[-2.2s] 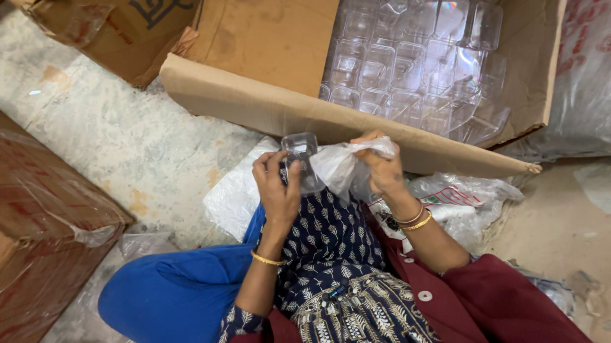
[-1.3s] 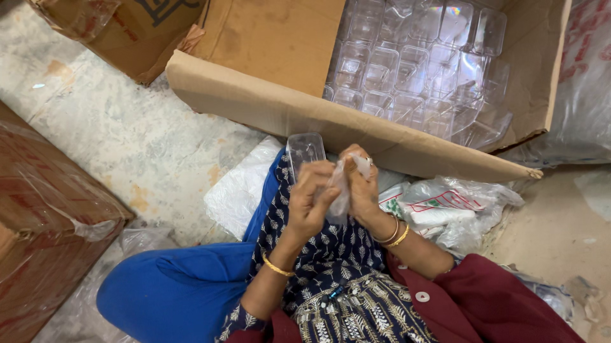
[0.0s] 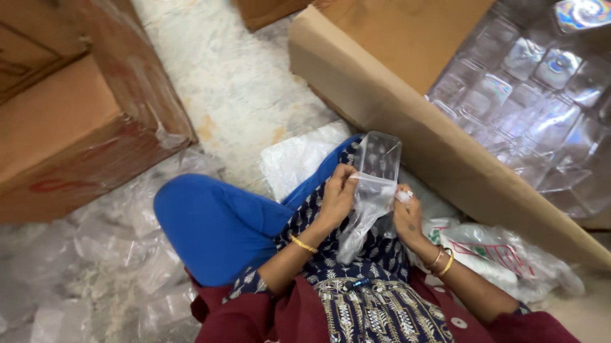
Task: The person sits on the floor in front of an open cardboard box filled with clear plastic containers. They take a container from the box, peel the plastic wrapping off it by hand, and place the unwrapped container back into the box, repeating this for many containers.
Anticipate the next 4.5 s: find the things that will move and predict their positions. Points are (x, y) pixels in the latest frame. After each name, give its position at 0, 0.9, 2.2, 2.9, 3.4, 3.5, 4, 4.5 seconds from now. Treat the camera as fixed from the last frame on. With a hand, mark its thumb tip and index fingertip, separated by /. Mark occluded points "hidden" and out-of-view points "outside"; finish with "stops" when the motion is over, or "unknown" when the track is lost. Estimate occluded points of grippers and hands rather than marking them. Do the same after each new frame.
large open cardboard box: (468, 124) (468, 124) (468, 124) (468, 124) (480, 90) (489, 87) (464, 86) (477, 74)
clear plastic container: (378, 167) (355, 174) (175, 176) (68, 228) hidden hidden hidden hidden
thin clear plastic bag: (368, 210) (352, 186) (155, 173) (70, 223) hidden hidden hidden hidden
thin clear plastic bag: hidden hidden (364, 191) (368, 190) (350, 199) (352, 199) (352, 180) (415, 57)
left hand: (354, 176)/(355, 176) (336, 154)/(338, 159) (86, 183)/(101, 192) (252, 104)/(253, 95) (407, 99)/(400, 95) (403, 72)/(400, 66) outside outside
right hand: (395, 195)/(389, 194) (378, 169)/(373, 167) (373, 175)/(368, 168) (368, 176)/(368, 179) (353, 186)/(350, 188) (357, 187)/(353, 187) (349, 171)/(352, 164) (321, 76)/(337, 66)

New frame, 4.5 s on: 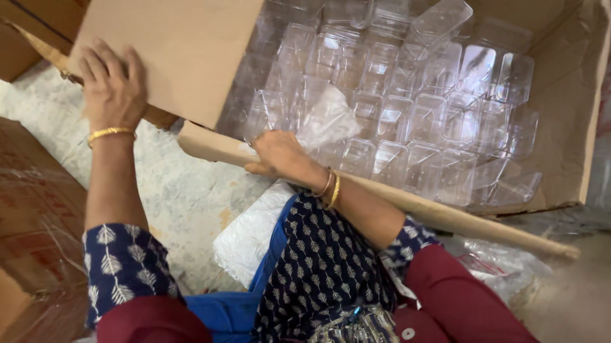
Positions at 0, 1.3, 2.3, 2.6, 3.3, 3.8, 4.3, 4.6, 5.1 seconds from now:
large open cardboard box: (387, 114) (362, 100) (381, 105) stops
clear plastic container: hidden (212, 56) (239, 71) (276, 149) (332, 232) (323, 239) (323, 239) (324, 247) (319, 257)
thin clear plastic bag: (327, 119) (293, 100) (349, 214) (396, 209) (377, 206) (373, 214) (356, 260) (338, 261) (325, 280)
left hand: (127, 73)/(124, 53) (129, 55)/(137, 40) (250, 76)/(225, 42) (267, 118)/(233, 87) (339, 209)/(321, 182) (355, 215)/(363, 217) (309, 244)/(306, 236) (301, 243)/(295, 238) (294, 263)/(296, 262)
right hand: (249, 170)/(261, 152) (216, 115)/(225, 96) (361, 222)/(355, 215) (403, 220)/(404, 211) (388, 183)/(383, 188) (385, 187)/(375, 189) (380, 224)/(386, 227) (358, 238)/(359, 235) (349, 261)/(342, 258)

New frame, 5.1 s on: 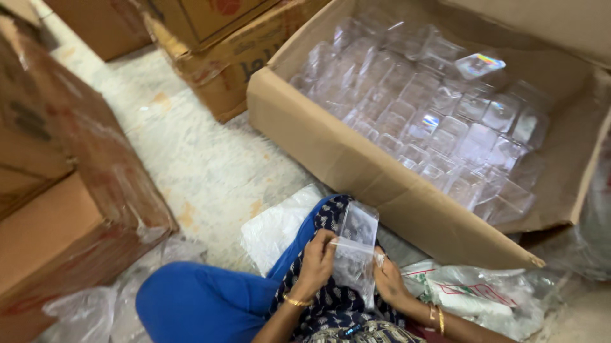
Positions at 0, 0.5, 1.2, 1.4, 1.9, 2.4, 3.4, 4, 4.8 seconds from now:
clear plastic container: (357, 236) (349, 244) (354, 233) (362, 273) (74, 287) hidden hidden hidden hidden
thin clear plastic bag: (353, 267) (362, 271) (353, 235) (355, 267) (77, 295) hidden hidden hidden hidden
clear plastic container: hidden hidden hidden hidden hidden hidden (337, 52) (342, 230) (347, 225)
thin clear plastic bag: hidden hidden hidden hidden (363, 230) (361, 219) (402, 216) (386, 229) (351, 268)
left hand: (332, 240)/(333, 240) (330, 247)/(332, 250) (325, 225)/(330, 230) (324, 235)/(331, 238) (21, 325)/(23, 320) (148, 230)/(142, 229) (353, 80)/(337, 44) (344, 218)/(331, 197) (324, 240)/(322, 232)
right hand: (375, 258)/(368, 256) (375, 253)/(374, 252) (359, 244)/(359, 227) (348, 228)/(349, 227) (349, 224)/(349, 221) (359, 222)/(358, 208) (413, 206)/(419, 199) (401, 213)/(405, 207) (388, 248)/(394, 250)

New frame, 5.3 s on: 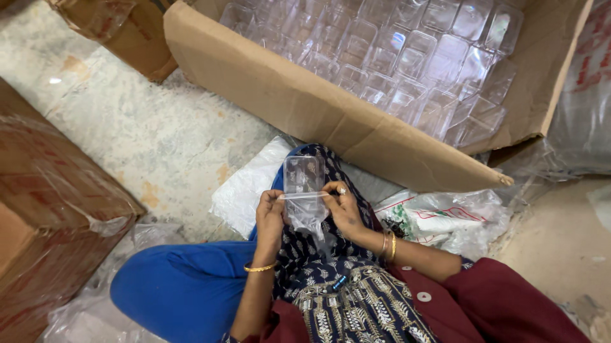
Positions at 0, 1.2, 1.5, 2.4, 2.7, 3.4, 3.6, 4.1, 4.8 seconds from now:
clear plastic container: (305, 184) (331, 197) (241, 233) hidden hidden hidden hidden hidden hidden
thin clear plastic bag: (307, 214) (329, 196) (233, 231) hidden hidden hidden hidden hidden hidden
bunch of clear plastic bags: hidden hidden hidden hidden hidden hidden hidden (247, 195) (234, 189)
left hand: (282, 198)/(283, 195) (294, 186)/(299, 184) (182, 226)/(193, 223) (87, 279)/(55, 294) (191, 216)/(185, 212) (233, 194)/(221, 187) (234, 190)/(227, 184) (229, 181)/(226, 180) (207, 187)/(208, 184)
right hand: (325, 195)/(325, 192) (330, 166)/(326, 170) (281, 180)/(281, 180) (244, 197)/(244, 196) (239, 188)/(243, 188) (243, 202)/(230, 187) (244, 188)/(241, 184) (243, 180)/(244, 180) (249, 188)/(245, 175)

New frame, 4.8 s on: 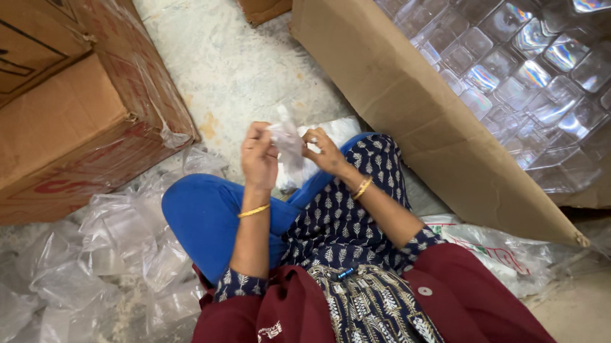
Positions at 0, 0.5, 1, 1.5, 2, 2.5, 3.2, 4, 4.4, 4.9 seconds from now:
bunch of clear plastic bags: (287, 145) (333, 124) (392, 178) (487, 183) (515, 212) (546, 187) (540, 158) (535, 152) (524, 171) (520, 185)
clear plastic container: hidden hidden hidden hidden (441, 30) (578, 129) (552, 113) (544, 112) (511, 127) (485, 130)
left hand: (267, 131)/(269, 129) (266, 151)/(268, 142) (383, 153)/(392, 126) (454, 54)/(449, 43) (441, 62)/(457, 5) (563, 153)/outside outside outside (494, 122)/(523, 109) (467, 135)/(517, 118)
right hand: (298, 150)/(299, 136) (380, 119)/(374, 115) (391, 167)/(394, 158) (525, 145)/(541, 141) (553, 157)/(569, 154) (563, 161)/outside (522, 128)/(588, 100) (514, 126)/(575, 99) (488, 143)/(536, 112) (463, 146)/(497, 119)

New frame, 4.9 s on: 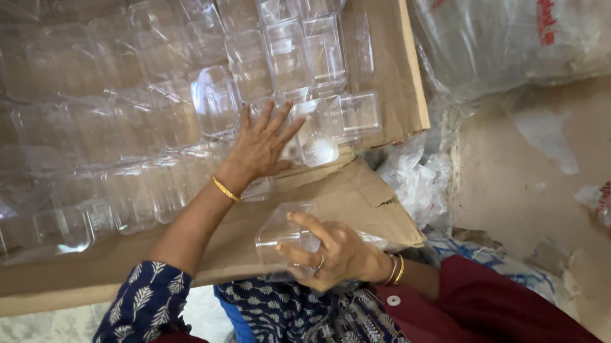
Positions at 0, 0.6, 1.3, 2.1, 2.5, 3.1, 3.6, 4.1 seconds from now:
bunch of clear plastic bags: (363, 257) (346, 278) (358, 272) (365, 287) (364, 277) (369, 268) (382, 336) outside
clear plastic container: (289, 240) (300, 239) (347, 217) (347, 221) (349, 216) (359, 195) (379, 270) (313, 328)
clear plastic container: hidden hidden (297, 195) (308, 245) (299, 210) (318, 226) (330, 317) outside
clear plastic container: hidden hidden hidden (264, 219) (264, 219) (269, 234) (272, 323) hidden
left hand: (293, 168)/(303, 117) (295, 154)/(287, 111) (275, 197)/(275, 188) (257, 213)/(254, 205) (278, 221)/(285, 204) (257, 204)/(277, 189) (275, 289)/(271, 274) outside/(227, 341)
right hand: (295, 261)/(282, 244) (298, 261)/(298, 236) (329, 244)/(371, 192) (323, 238)/(357, 188) (322, 239)/(355, 187) (345, 217)/(362, 172) (390, 313)/(382, 221) outside/(302, 306)

